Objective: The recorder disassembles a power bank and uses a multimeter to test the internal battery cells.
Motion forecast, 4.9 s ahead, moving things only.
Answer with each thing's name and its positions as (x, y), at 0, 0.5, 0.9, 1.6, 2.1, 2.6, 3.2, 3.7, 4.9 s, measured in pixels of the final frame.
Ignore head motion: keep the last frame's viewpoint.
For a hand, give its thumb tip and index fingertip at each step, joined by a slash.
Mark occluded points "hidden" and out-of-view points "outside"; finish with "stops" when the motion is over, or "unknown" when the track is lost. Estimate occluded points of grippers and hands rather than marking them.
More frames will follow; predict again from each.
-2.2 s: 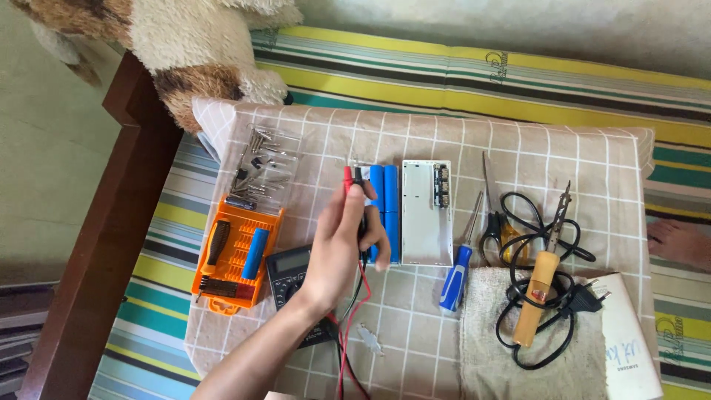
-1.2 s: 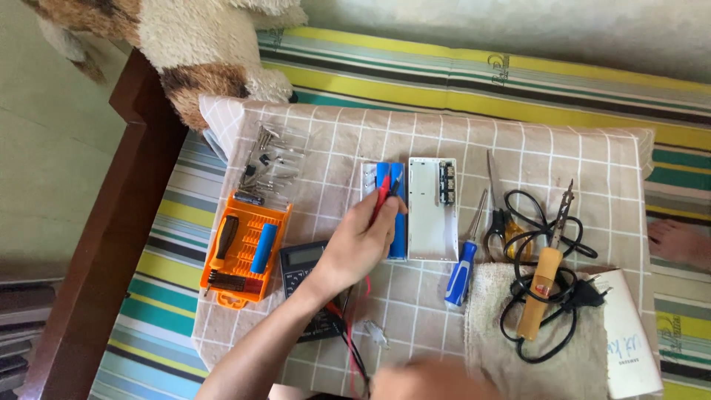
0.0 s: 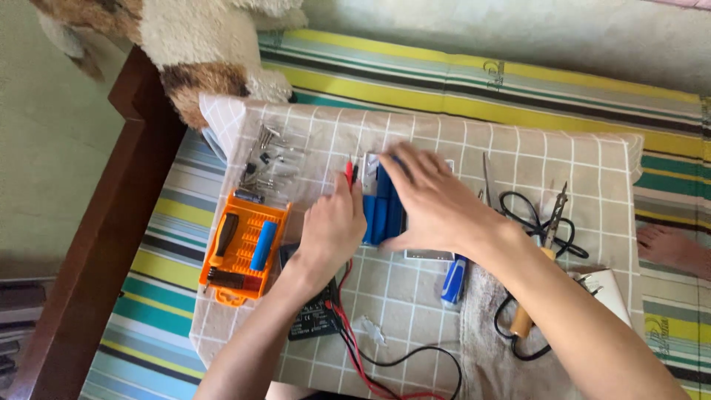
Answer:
left hand: (357, 186)/(344, 185) (358, 184)/(345, 189) (357, 184)/(345, 184) (360, 193)/(343, 192) (372, 216)/(346, 198) (376, 217)/(351, 195) (372, 222)/(352, 206) (376, 225)/(354, 207) (378, 191)/(364, 190)
right hand: (389, 252)/(387, 148) (383, 260)/(379, 181) (369, 253)/(378, 186) (391, 244)/(390, 147) (389, 255)/(384, 154) (385, 254)/(378, 159) (389, 255)/(377, 159) (388, 255)/(368, 156) (459, 197)/(462, 167)

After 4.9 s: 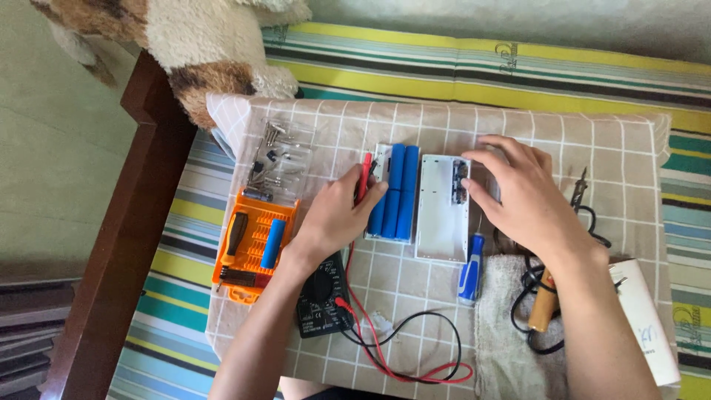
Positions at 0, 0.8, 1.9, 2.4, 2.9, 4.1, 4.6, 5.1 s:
red and black multimeter probes: (363, 183) (428, 209) (438, 203) (437, 204) (437, 206) (362, 168) (385, 174) (384, 176)
white power bank shell with circuit board: (443, 208) (443, 208) (443, 208) (443, 208) (443, 208) (435, 210) (421, 213) (419, 212)
left hand: (380, 185)/(366, 184) (425, 228)/(429, 196) (271, 309)/(237, 293) unknown
right hand: (465, 188)/(467, 157) (432, 214)/(422, 191) (443, 197)/(431, 202) (439, 194)/(432, 206) (440, 196)/(432, 207) (449, 205)/(469, 210) (441, 206)/(455, 207) (437, 212)/(443, 200)

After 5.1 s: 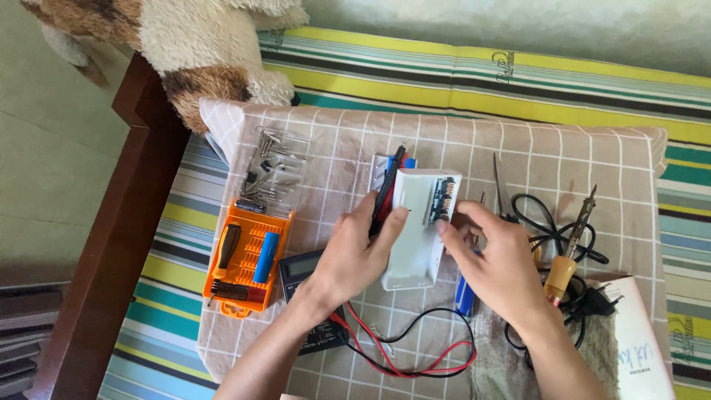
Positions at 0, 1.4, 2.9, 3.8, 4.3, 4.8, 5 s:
red and black multimeter probes: (386, 191) (410, 223) (482, 230) (474, 236) (463, 258) (462, 248) (467, 246)
power bank tray with blue cells: (383, 191) (383, 191) (383, 191) (397, 203) (394, 201) (396, 200) (398, 196)
white power bank shell with circuit board: (421, 229) (464, 194) stops
left hand: (398, 208)/(385, 215) (415, 235)/(411, 253) (394, 255)/(396, 183) (385, 260)/(397, 188) (391, 254)/(397, 186) (392, 257)/(401, 186) (394, 251)/(401, 181)
right hand: (439, 229)/(445, 216) (425, 237)/(435, 195) (465, 212)/(450, 210) (456, 220)/(442, 221) (441, 243)/(438, 251) (436, 241)/(436, 240) (440, 233)/(439, 232)

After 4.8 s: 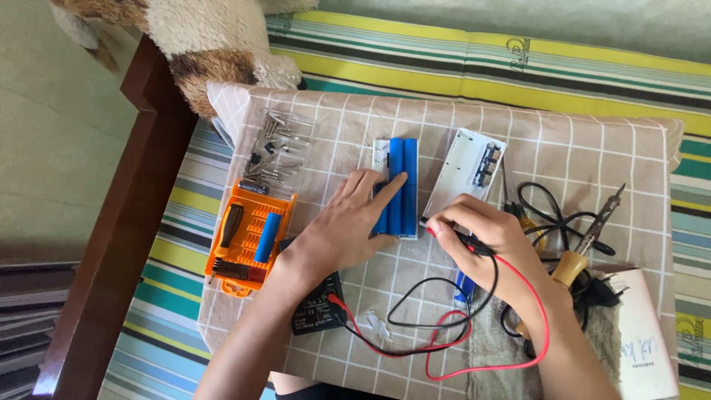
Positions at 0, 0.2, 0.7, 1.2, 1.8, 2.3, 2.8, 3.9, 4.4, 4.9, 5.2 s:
red and black multimeter probes: (461, 237) (466, 235) (471, 224) (501, 235) (500, 264) (494, 264) (492, 263) (532, 231) (447, 283) (463, 282) (443, 277)
power bank tray with blue cells: (394, 188) (395, 183) (397, 185) (398, 209) stops
black digital multimeter: (315, 289) (315, 289) (315, 289) (315, 289) (315, 289) (315, 289) (315, 289) (309, 281) (298, 287) stops
blue battery cell: (380, 214) (380, 214) (380, 214) (380, 214) (380, 214) (385, 227) (392, 219) (387, 228) stops
left hand: (391, 246)/(401, 175) (393, 240)/(401, 169) (392, 239)/(393, 170) (382, 258)/(399, 193) (389, 243)/(379, 204) (389, 265)/(385, 231) (394, 255)/(405, 225) (349, 336)/(356, 298) (398, 339)/(392, 290) (436, 284)/(425, 224) (400, 275)/(416, 259)
right hand: (434, 230)/(435, 228) (439, 222)/(438, 221) (454, 204)/(449, 205) (492, 197)/(474, 225) (489, 232)/(477, 254) (483, 233)/(474, 255) (478, 235)/(471, 256) (551, 208)/(497, 220) (433, 269)/(434, 273) (456, 270)/(448, 272) (420, 283)/(432, 253)

